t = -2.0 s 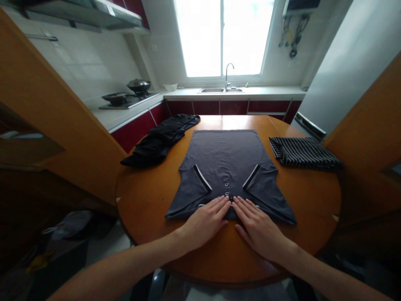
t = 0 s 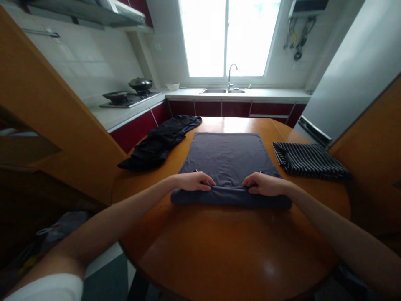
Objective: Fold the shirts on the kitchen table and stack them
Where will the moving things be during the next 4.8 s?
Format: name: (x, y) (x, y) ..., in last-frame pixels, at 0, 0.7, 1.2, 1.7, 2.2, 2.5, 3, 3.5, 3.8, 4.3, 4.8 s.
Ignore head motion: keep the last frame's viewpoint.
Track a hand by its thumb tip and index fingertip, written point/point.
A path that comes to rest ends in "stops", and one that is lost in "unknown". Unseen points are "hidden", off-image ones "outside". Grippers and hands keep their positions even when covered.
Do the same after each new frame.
grey-blue polo shirt: (229, 169) (228, 167) (228, 162) (227, 159) (227, 159) (227, 158) (227, 156) (227, 156) (226, 156) (226, 168) (225, 186)
left hand: (212, 191)/(216, 190) (187, 189)/(186, 191) (189, 166)/(189, 166) (195, 155)/(195, 155) (197, 151)/(196, 152) (199, 152)/(200, 147) (226, 163)/(225, 154) (202, 157)/(199, 151) (195, 177)/(200, 170) (178, 186)/(185, 189) (186, 164)/(185, 166)
right hand: (250, 192)/(245, 191) (270, 187)/(271, 191) (265, 166)/(266, 170) (257, 156)/(259, 158) (255, 153)/(256, 155) (253, 148)/(252, 147) (234, 161)/(236, 152) (255, 156)/(258, 151) (258, 179)/(253, 173) (272, 196)/(268, 200) (264, 173)/(265, 175)

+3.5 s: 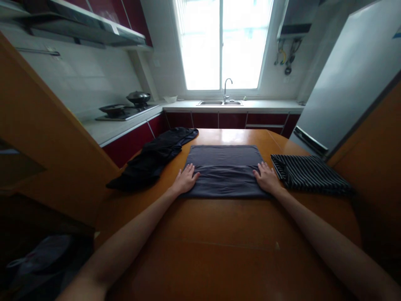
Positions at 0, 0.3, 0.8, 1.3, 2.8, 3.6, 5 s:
grey-blue polo shirt: (225, 172) (224, 173) (224, 186) (223, 206) (226, 202) (224, 201) (229, 201)
left hand: (199, 174)/(196, 166) (191, 197)/(197, 189) (172, 209)/(180, 212) (182, 184)/(181, 184) (185, 181)/(182, 185) (210, 216)/(215, 196) (230, 205)/(232, 190)
right hand: (254, 171)/(257, 165) (259, 197)/(253, 190) (275, 218)/(271, 222) (264, 191)/(266, 193) (268, 186)/(271, 190) (230, 216)/(226, 195) (269, 184)/(266, 184)

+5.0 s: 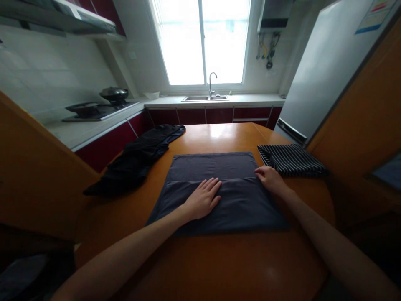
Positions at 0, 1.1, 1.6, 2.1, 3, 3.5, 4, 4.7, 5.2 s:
left hand: (221, 197)/(223, 183) (220, 205)/(220, 183) (187, 187)/(186, 175) (173, 176)/(174, 172) (174, 181)/(173, 184) (175, 184)/(172, 184) stops
right hand: (257, 173)/(254, 174) (230, 194)/(225, 180) (235, 186)/(236, 175) (258, 171)/(255, 168) (259, 177)/(259, 180) (261, 179)/(262, 181) (266, 195)/(270, 200) (269, 186)/(269, 188) (255, 176)/(256, 176)

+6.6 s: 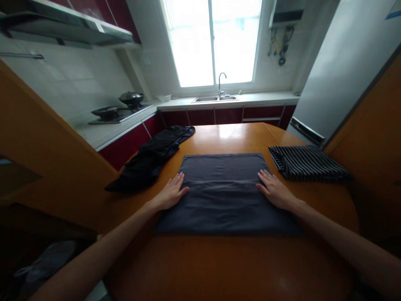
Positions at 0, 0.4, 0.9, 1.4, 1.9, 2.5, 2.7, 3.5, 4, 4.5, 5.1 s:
grey-blue polo shirt: (224, 196) (225, 195) (225, 197) (226, 193) (226, 204) stops
left hand: (189, 186)/(185, 175) (194, 159)/(192, 154) (192, 159)/(188, 157) (178, 159)/(180, 159) (157, 208)/(164, 205) (152, 226)/(163, 222) (151, 230)/(162, 226) (222, 190)/(226, 179) (209, 198)/(206, 182) (174, 207)/(178, 192) (161, 231)/(168, 228)
right hand: (257, 183)/(256, 173) (257, 157)/(255, 154) (259, 157)/(258, 156) (268, 153)/(266, 153) (294, 208)/(283, 206) (306, 225)/(290, 220) (307, 229)/(291, 223) (230, 186)/(227, 174) (240, 194)/(248, 180) (274, 202)/(269, 192) (299, 233)/(290, 229)

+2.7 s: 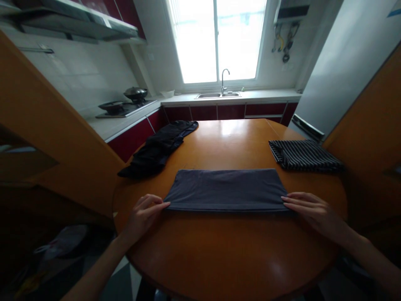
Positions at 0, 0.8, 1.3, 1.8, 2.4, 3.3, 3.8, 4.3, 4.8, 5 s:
left hand: (160, 208)/(170, 205) (223, 177)/(227, 168) (211, 185)/(209, 172) (179, 191)/(183, 179) (169, 210)/(174, 208) (178, 187)/(184, 186) (230, 187)/(231, 173) stops
right hand: (298, 210)/(284, 205) (231, 174)/(228, 164) (239, 182)/(247, 170) (271, 188)/(266, 180) (291, 213)/(283, 210) (283, 192)/(274, 188) (231, 183)/(229, 170) (232, 181)/(236, 169) (258, 179)/(265, 169) (272, 171)/(276, 165)

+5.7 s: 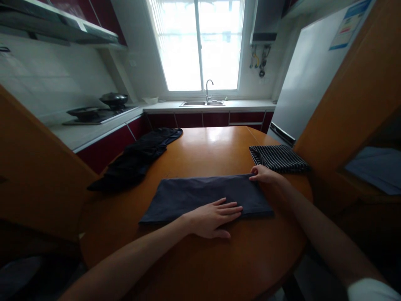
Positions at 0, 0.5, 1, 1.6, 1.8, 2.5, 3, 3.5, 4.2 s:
grey-blue polo shirt: (207, 196) (206, 196) (191, 203) (188, 204) (188, 205) (169, 203) (163, 204) (167, 203) (170, 198)
left hand: (231, 241)/(246, 215) (233, 218)/(243, 202) (213, 182)/(209, 169) (209, 188)/(212, 175) (208, 195)/(213, 173) (159, 202)/(164, 183) (161, 200)/(166, 182) (161, 195)/(160, 180) (176, 194)/(175, 180)
right hand: (250, 179)/(251, 176) (246, 176)/(247, 170) (208, 175)/(208, 164) (217, 168)/(217, 173) (215, 170)/(217, 176) (195, 176)/(197, 180) (197, 180)/(198, 178) (196, 179)/(198, 179) (201, 173)/(202, 174)

